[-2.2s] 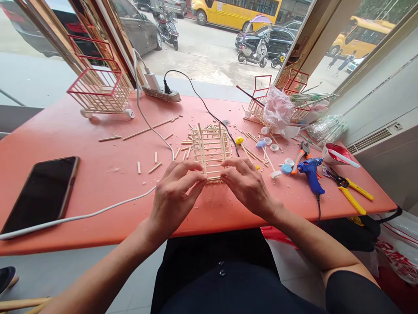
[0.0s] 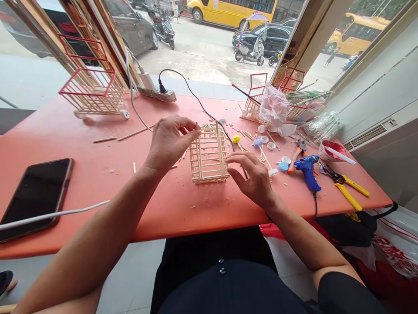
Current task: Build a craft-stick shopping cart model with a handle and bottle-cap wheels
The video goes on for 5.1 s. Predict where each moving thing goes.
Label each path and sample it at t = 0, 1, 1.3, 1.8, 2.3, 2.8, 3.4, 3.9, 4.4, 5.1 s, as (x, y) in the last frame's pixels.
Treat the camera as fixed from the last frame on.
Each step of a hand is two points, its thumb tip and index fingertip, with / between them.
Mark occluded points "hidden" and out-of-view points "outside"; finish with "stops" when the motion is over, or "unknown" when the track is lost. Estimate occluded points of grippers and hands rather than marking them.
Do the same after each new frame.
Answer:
U-shaped wooden stick cart handle: (210, 154) (211, 157) (208, 155) (199, 146) (181, 139) (181, 136) (181, 133) stops
blue hot glue gun: (308, 169) (308, 169) (308, 169) (308, 169) (308, 169) (308, 166) (329, 166) (282, 175) (237, 183) (236, 182)
left hand: (199, 132)/(199, 132) (203, 136)/(204, 137) (199, 134)/(198, 137) (188, 125)/(189, 130) (169, 115)/(172, 117) (170, 111)/(169, 116) (165, 109)/(168, 114) stops
right hand: (229, 167)/(225, 164) (227, 169)/(221, 169) (228, 169)/(221, 168) (238, 162)/(230, 161) (317, 153)/(316, 147) (302, 173)/(312, 167) (316, 171)/(307, 173) unknown

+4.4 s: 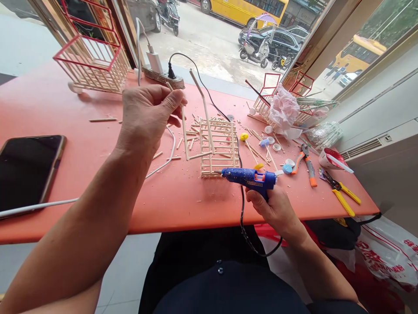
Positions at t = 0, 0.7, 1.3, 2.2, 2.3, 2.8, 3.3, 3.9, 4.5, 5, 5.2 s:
blue hot glue gun: (253, 181) (252, 180) (254, 181) (257, 182) (258, 182) (261, 182) (264, 183) (267, 183) (271, 185) stops
right hand: (246, 189)/(250, 200) (245, 189)/(249, 199) (246, 189)/(249, 198) (249, 190)/(247, 190) (249, 190)/(250, 192) (252, 189)/(251, 193) (254, 190)/(255, 195) (259, 190)/(256, 192) (261, 192)/(261, 197) (261, 193)/(255, 190) (260, 194)/(255, 191)

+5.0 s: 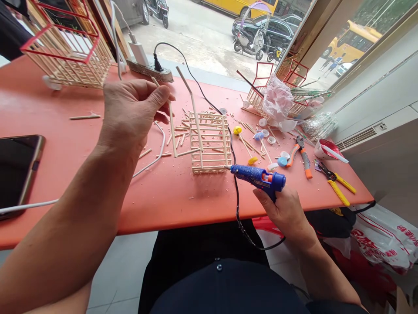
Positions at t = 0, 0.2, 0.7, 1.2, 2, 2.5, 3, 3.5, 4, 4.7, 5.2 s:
blue hot glue gun: (262, 179) (261, 179) (262, 178) (261, 178) (265, 178) (243, 177) (241, 177) (247, 178) (260, 178) stops
right hand: (254, 186)/(249, 184) (253, 187)/(249, 184) (253, 185)/(252, 188) (253, 185)/(254, 188) (255, 186)/(258, 194) (237, 185)/(243, 194) (235, 185)/(239, 189) (240, 185)/(245, 192) (252, 186)/(261, 198) (254, 187)/(261, 198) (253, 187)/(257, 194)

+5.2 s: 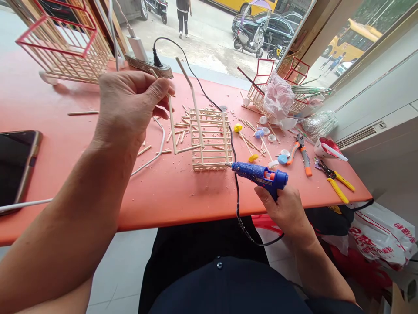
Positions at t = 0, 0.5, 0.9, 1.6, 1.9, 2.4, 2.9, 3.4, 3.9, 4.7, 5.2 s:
U-shaped wooden stick cart handle: (184, 113) (184, 113) (185, 113) (196, 127) (202, 134) (211, 135) (215, 136) stops
blue hot glue gun: (263, 176) (261, 179) (287, 157) (303, 161) (306, 163) stops
left hand: (170, 82)/(174, 92) (170, 84)/(175, 91) (168, 85)/(176, 90) (184, 96)/(187, 102) (192, 102)/(195, 110) (202, 101)/(202, 112) (208, 102)/(205, 111) (209, 105)/(205, 115) (207, 106)/(202, 115) (209, 100)/(196, 89) (195, 116)/(193, 105)
right hand: (254, 184)/(258, 191) (250, 190)/(254, 188) (279, 166)/(287, 153) (298, 166)/(308, 161) (303, 153)/(307, 147) (231, 122)/(234, 124) (216, 109)/(223, 117) (215, 110)/(221, 119) (214, 111)/(220, 120) (213, 110)/(221, 121) (236, 113)/(234, 116)

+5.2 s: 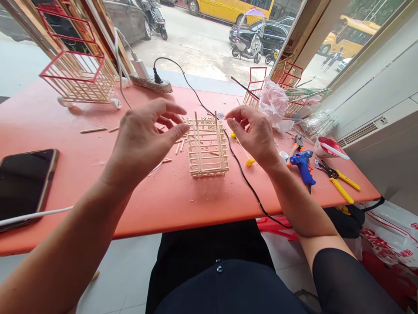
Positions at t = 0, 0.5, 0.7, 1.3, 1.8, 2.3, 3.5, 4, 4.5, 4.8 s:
left hand: (189, 127)/(187, 117) (195, 173)/(204, 159) (196, 173)/(206, 158) (198, 173)/(204, 162) (200, 171)/(202, 164) (199, 170)/(202, 165) (199, 170)/(203, 170) stops
right hand: (228, 121)/(226, 123) (226, 160)/(215, 149) (223, 167)/(213, 154) (223, 168)/(215, 160) (224, 168)/(216, 161) (222, 169)/(214, 163) (223, 169)/(214, 162) (223, 172)/(216, 167) (223, 173)/(217, 168) (225, 169)/(218, 167)

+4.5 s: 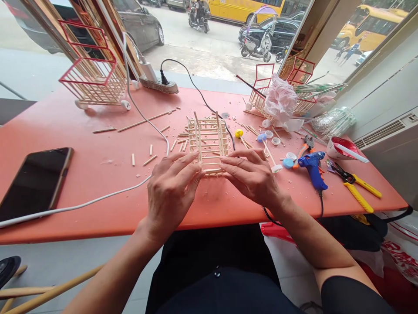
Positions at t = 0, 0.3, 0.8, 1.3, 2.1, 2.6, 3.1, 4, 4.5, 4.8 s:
blue hot glue gun: (313, 167) (313, 167) (313, 167) (313, 167) (313, 167) (313, 167) (313, 167) (313, 166) (328, 164) (318, 131)
left hand: (199, 171)/(204, 170) (198, 169)/(204, 171) (201, 169)/(202, 170) (201, 168)/(202, 169) (204, 167)/(206, 155) (205, 168)/(206, 155) (207, 158)/(212, 148) (204, 160)/(211, 149) (188, 134)/(193, 122) (197, 121)/(197, 109)
right hand: (224, 174)/(218, 169) (226, 170)/(220, 168) (224, 174)/(221, 171) (223, 169)/(224, 173) (222, 170)/(224, 174) (223, 170)/(224, 174) (224, 171)/(220, 170) (310, 172)/(321, 168) (322, 169)/(330, 164) (306, 138)/(297, 147)

